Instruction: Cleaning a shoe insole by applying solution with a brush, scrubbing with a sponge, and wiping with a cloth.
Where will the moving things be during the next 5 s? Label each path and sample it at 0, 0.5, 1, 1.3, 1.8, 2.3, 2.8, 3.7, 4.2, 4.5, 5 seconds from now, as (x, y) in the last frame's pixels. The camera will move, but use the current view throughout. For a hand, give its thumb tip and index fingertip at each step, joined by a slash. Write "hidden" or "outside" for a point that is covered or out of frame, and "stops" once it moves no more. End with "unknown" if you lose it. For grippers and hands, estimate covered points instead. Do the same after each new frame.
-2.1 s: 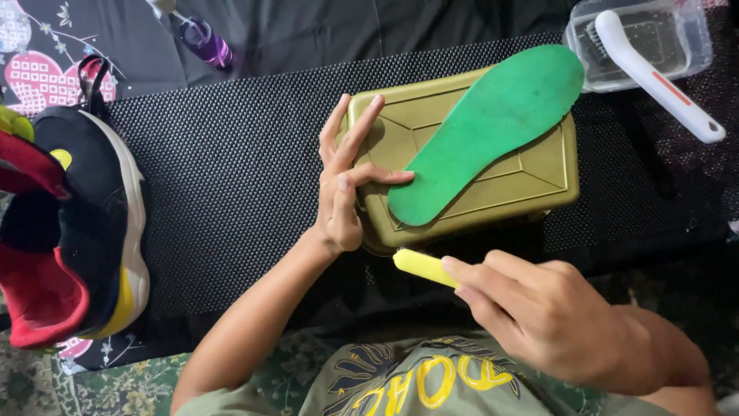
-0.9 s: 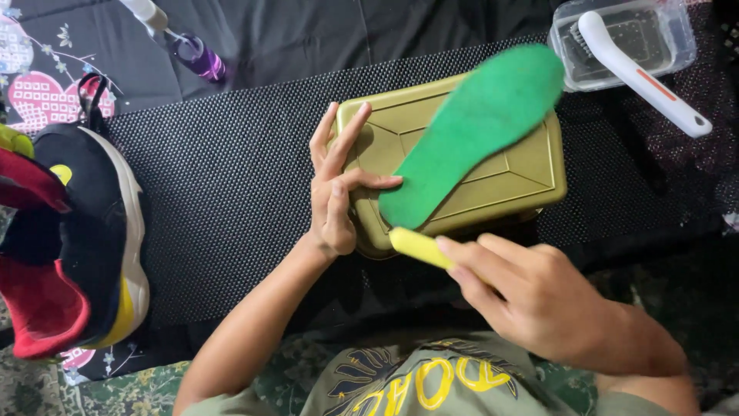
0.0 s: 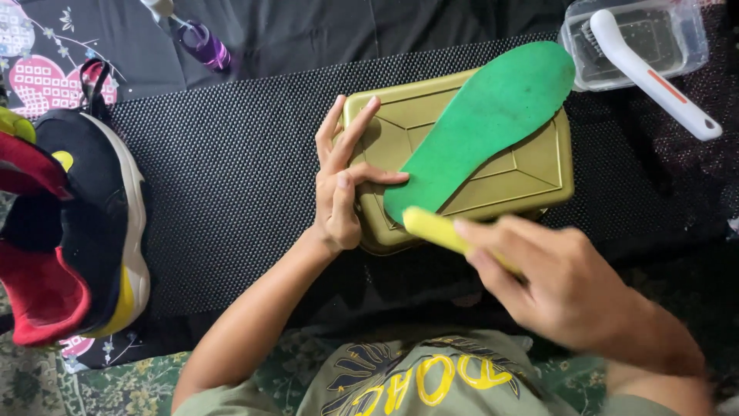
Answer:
green and blue shoe insole: (479, 127) (482, 126) (487, 147) (492, 151) (484, 139) (486, 138) (491, 146) (491, 143) (491, 139) stops
yellow scrub brush: (458, 238) (440, 234) (465, 238) (467, 251) (452, 164) (455, 151) (502, 138) (586, 138) (617, 136) (573, 170) (619, 132)
left hand: (343, 178)/(404, 181) (344, 178)/(405, 181) (364, 179)/(406, 181) (379, 184)/(406, 180) (398, 201)/(374, 154) (392, 201)/(386, 186) (392, 202)/(397, 197) stops
right hand: (477, 257)/(457, 224) (451, 251)/(431, 224) (481, 259)/(473, 242) (482, 266)/(458, 243) (465, 178)/(445, 152) (467, 164)/(452, 143) (514, 152)/(506, 137) (585, 148)/(589, 131) (618, 146)/(629, 133) (576, 182)/(578, 164) (620, 141)/(632, 130)

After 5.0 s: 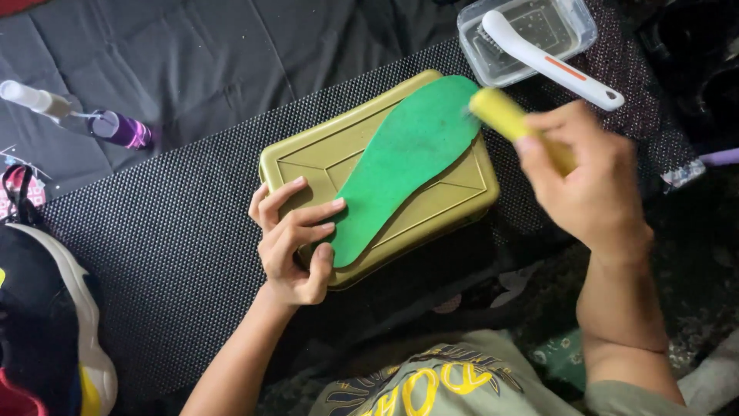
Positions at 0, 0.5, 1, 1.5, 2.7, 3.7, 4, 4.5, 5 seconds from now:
green and blue shoe insole: (402, 164) (406, 167) (404, 168) (407, 169) (412, 169) (411, 178) (415, 178) (420, 172) (434, 153)
yellow scrub brush: (522, 131) (488, 207) (507, 131) (464, 173) (501, 107) (436, 219) (429, 256) (617, 51) (614, 27)
left hand: (325, 244)/(327, 238) (325, 243)/(328, 238) (324, 243)/(328, 235) (325, 242)/(328, 235) (321, 243)/(329, 236) (323, 243)/(339, 231) (323, 244)/(338, 230) (330, 246)/(341, 229) (419, 222)/(416, 176)
right hand: (524, 139)/(533, 126) (495, 224)/(495, 202) (514, 139)/(523, 124) (475, 191)/(482, 169) (505, 135)/(521, 106) (447, 234)/(431, 211) (440, 276)/(419, 248) (603, 82)/(618, 53) (596, 47)/(607, 34)

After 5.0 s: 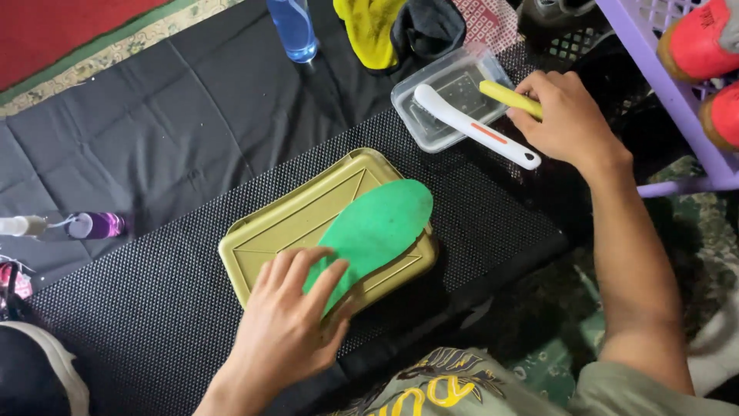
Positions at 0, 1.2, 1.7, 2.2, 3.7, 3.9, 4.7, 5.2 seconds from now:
green and blue shoe insole: (361, 242) (323, 209) (292, 211) (265, 244) (316, 272) (303, 277) (301, 262) (297, 260)
yellow scrub brush: (520, 102) (501, 109) stops
yellow and gray cloth: (395, 29) (395, 29) (398, 14) (539, 2) (528, 226) (455, 228) (392, 211) (377, 243)
left hand: (353, 304)/(345, 267) (299, 212)/(306, 205) (283, 228)/(276, 199) (275, 251)/(263, 208) (313, 280)/(282, 236) (305, 315)/(296, 301) (301, 323)/(303, 299) (300, 320)/(302, 300)
right hand: (512, 113)/(521, 100) (457, 39)/(463, 17) (402, 8)/outside (390, 24)/outside (531, 257)/(543, 258) (456, 285)/(473, 241) (333, 206)/(343, 208) (306, 231)/(311, 222)

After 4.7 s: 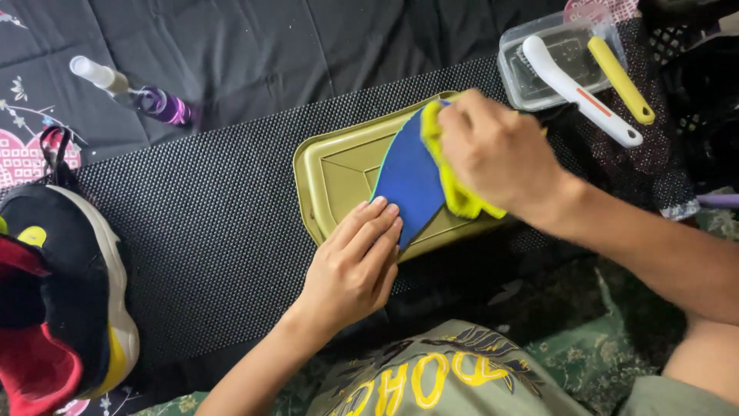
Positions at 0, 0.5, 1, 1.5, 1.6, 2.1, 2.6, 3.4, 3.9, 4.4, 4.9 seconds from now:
green and blue shoe insole: (410, 185) (406, 182) (410, 185) (408, 186) (403, 190) (408, 186) (414, 182) (412, 180) (417, 191) (403, 209) (284, 175)
yellow and gray cloth: (460, 171) (435, 196) (425, 218) (457, 148) (443, 203) (459, 190) (448, 230) (442, 229) (491, 131) (554, 177) (470, 169)
left hand: (399, 247)/(404, 224) (399, 244)/(402, 224) (396, 247)/(400, 238) (396, 249)/(403, 226) (397, 248)/(403, 228) (400, 245)/(403, 226) (402, 248)/(404, 232) (397, 251)/(403, 236) (401, 256)/(407, 227) (421, 150)/(426, 101) (264, 117)/(282, 119)
right hand: (441, 138)/(452, 143) (404, 159)/(412, 152) (382, 187)/(392, 190) (437, 102)/(451, 116) (415, 162)/(430, 166) (435, 144)/(448, 142) (401, 211)/(410, 205) (403, 192)/(407, 196) (489, 64)/(497, 64) (584, 126)/(583, 124) (467, 125)/(472, 113)

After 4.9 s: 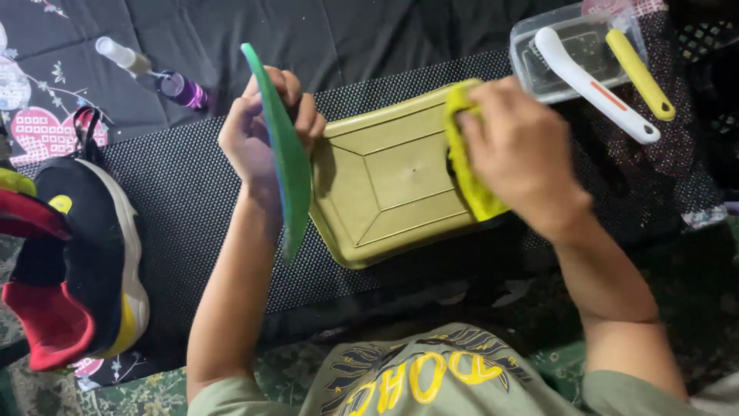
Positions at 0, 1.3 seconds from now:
green and blue shoe insole: (285, 153) (294, 174)
yellow and gray cloth: (471, 156) (422, 332)
left hand: (267, 94)/(285, 98) (271, 109)/(287, 114)
right hand: (470, 112)/(476, 100) (387, 313)/(388, 305)

